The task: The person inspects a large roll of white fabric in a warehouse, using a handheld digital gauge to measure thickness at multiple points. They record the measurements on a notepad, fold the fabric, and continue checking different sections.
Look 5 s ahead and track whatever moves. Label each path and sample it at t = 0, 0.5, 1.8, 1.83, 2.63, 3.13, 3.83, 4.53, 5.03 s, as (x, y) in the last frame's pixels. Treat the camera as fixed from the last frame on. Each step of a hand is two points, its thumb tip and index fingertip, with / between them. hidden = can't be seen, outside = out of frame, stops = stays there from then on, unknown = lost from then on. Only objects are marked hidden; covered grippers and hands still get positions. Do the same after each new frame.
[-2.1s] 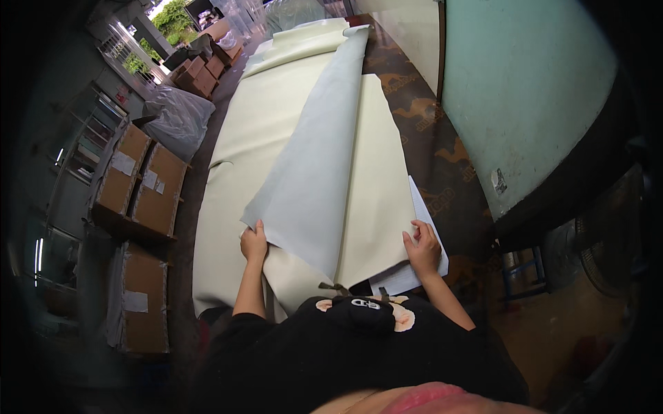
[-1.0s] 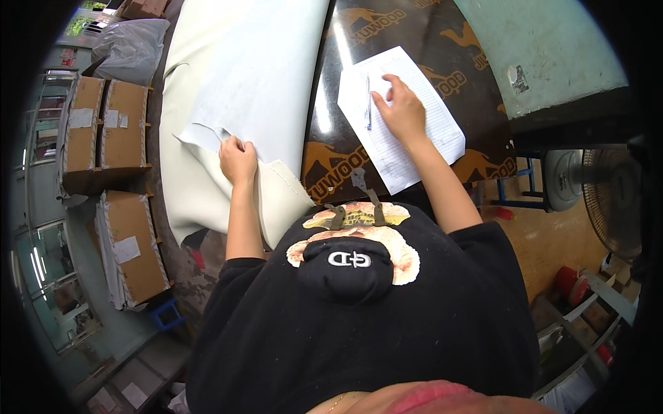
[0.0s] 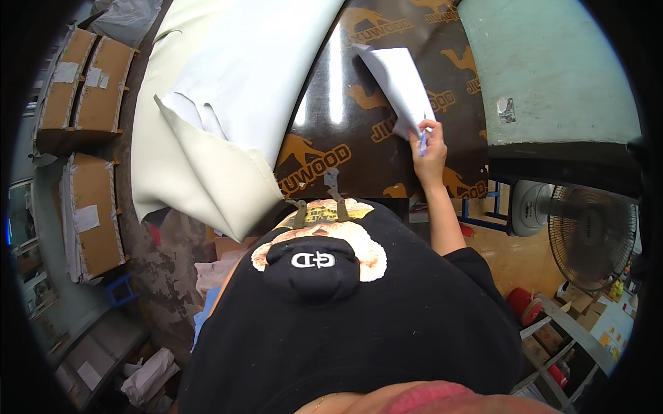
white paper record form: (401, 91) (420, 96) (426, 91) (428, 90) (426, 88) (389, 76) (397, 96) (395, 106) (389, 121)
blue ballpoint pen: (424, 137) (463, 142) (472, 142) (473, 142) (472, 138) (426, 142) (414, 143) (421, 143) (424, 140)
smartphone in pink case: hidden hidden (206, 231) (207, 220) (220, 162) (252, 244) hidden hidden hidden
left hand: (268, 233)/(273, 226) (265, 238)/(268, 231) (165, 219)/(174, 207) (161, 207)/(168, 194) (181, 149)/(193, 136) (246, 275)/(255, 239) (246, 262)/(259, 247) (264, 234)/(274, 219) (264, 222)/(274, 209)
right hand: (409, 132)/(423, 125) (450, 125)/(452, 122) (458, 124)/(458, 124) (460, 124)/(460, 124) (461, 123)/(459, 120) (417, 135)/(421, 123) (393, 146)/(408, 126) (407, 138)/(413, 127) (410, 132)/(415, 124)

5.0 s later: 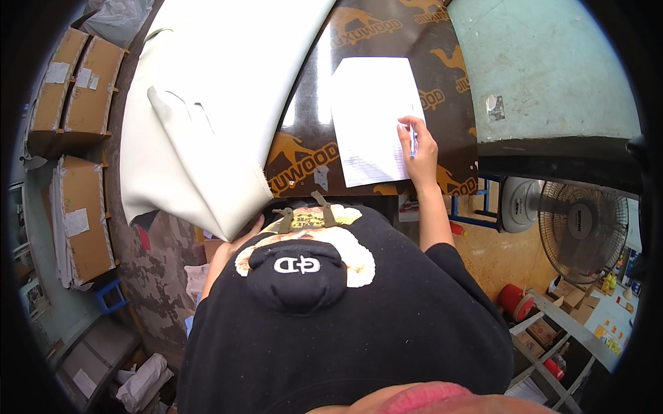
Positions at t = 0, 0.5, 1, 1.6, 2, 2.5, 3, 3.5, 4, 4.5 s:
white paper record form: (377, 119) (376, 122) (381, 136) (378, 110) (452, 76) (462, 74) (375, 104) (391, 139) (383, 136) (383, 136)
blue ballpoint pen: (412, 137) (410, 132) (430, 143) (409, 157) (485, 151) (486, 157) (408, 154) (438, 116) (436, 86) (435, 86)
left hand: (253, 223)/(263, 210) (256, 236)/(265, 227) (353, 155)/(355, 127) (348, 141)/(330, 103) (341, 139)/(332, 107) (342, 140)/(335, 109) (346, 142)/(338, 107) (356, 166)/(360, 147) (354, 162)/(358, 145) unknown
right hand: (398, 129)/(403, 121) (396, 128)/(402, 116) (430, 138)/(418, 124) (390, 166)/(393, 137) (472, 123)/(462, 111) (476, 129)/(478, 117) (383, 162)/(397, 133) (443, 100)/(421, 100) (418, 66)/(418, 79) (413, 73)/(419, 87)

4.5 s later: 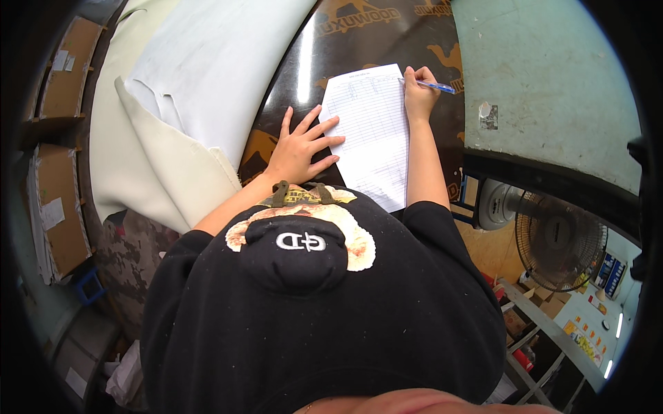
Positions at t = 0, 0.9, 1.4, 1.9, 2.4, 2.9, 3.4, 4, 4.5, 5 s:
white paper record form: (368, 135) (368, 135) (368, 135) (368, 135) (368, 135) (368, 135) (368, 135) (368, 135) (368, 135) (400, 149)
blue ballpoint pen: (429, 85) (429, 84) (429, 85) (430, 85) (431, 85) (437, 92) (428, 92) (431, 93) (438, 103) (387, 125)
right hand: (407, 68)/(411, 83) (409, 69)/(413, 83) (410, 69)/(414, 83) (412, 68)/(415, 83) (413, 68)/(416, 84) (419, 68)/(418, 82) (410, 72)/(411, 88) (416, 75)/(416, 91) (422, 81)/(424, 97) (389, 108)/(390, 92)

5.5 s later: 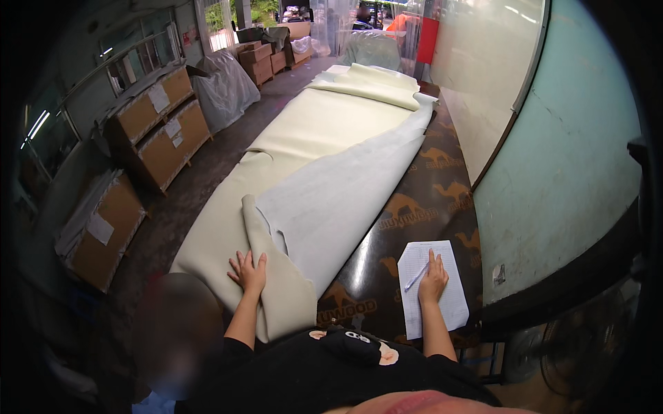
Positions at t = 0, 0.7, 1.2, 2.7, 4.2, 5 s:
cream leather hide with grey backing: (290, 160) (355, 216) (340, 242) (365, 261) (344, 239) (341, 233)
second cream leather hide with grey backing: (337, 202) (337, 202) (337, 202) (337, 202) (337, 202) (429, 256)
white paper record form: (431, 288) (434, 303) (436, 314) stops
blue ballpoint pen: (416, 276) hidden hidden hidden (428, 304) (427, 290)
left hand: (265, 254)/(248, 250) (374, 316)/(385, 314) (364, 311)/(372, 309) (395, 344)/(414, 329) (376, 277)/(378, 270) (396, 298)/(392, 293)
right hand: (428, 269)/(431, 252) (464, 281)/(460, 270) (474, 295)/(469, 289) (467, 309)/(464, 304) (426, 304)/(432, 299) (421, 288)/(428, 286)

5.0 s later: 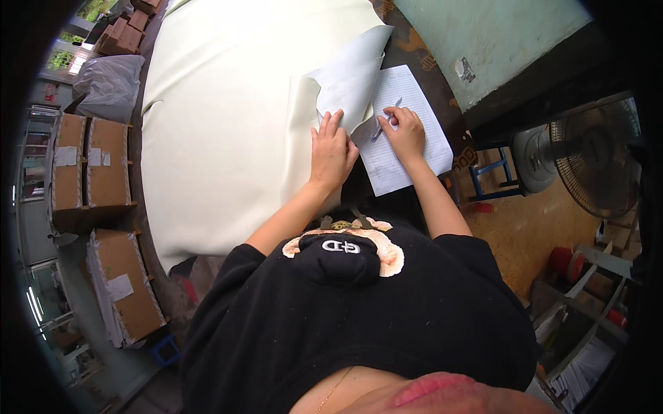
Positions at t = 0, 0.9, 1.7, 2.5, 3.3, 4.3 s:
cream leather hide with grey backing: (243, 119) (270, 127) (226, 124) (212, 94) (220, 90) (235, 149)
second cream leather hide with grey backing: (350, 83) hidden hidden (121, 211) stops
left hand: (352, 144)/(346, 141) (291, 177)/(294, 165) (203, 247)/(198, 253) (153, 151)/(146, 153) (129, 213)/(131, 217) (120, 272)/(120, 268)
right hand: (378, 120)/(386, 114) (457, 119)/(433, 118) (444, 54)/(416, 46) (355, 33)/(356, 29) (275, 115)/(260, 111) (337, 184)/(327, 181)

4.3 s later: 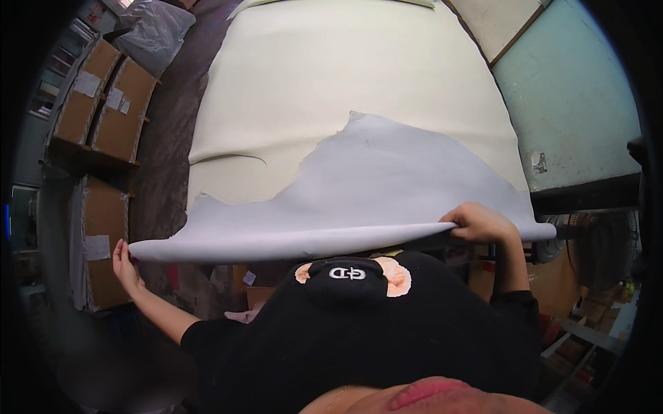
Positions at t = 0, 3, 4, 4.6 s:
cream leather hide with grey backing: (357, 160) (343, 174) (343, 164) (337, 172)
left hand: (122, 243)/(122, 237) (266, 235)/(279, 193) (259, 153)/(254, 130) (289, 158)/(281, 136)
right hand: (456, 232)/(443, 225) (438, 216)/(416, 182) (425, 150)/(426, 131) (417, 155)/(419, 137)

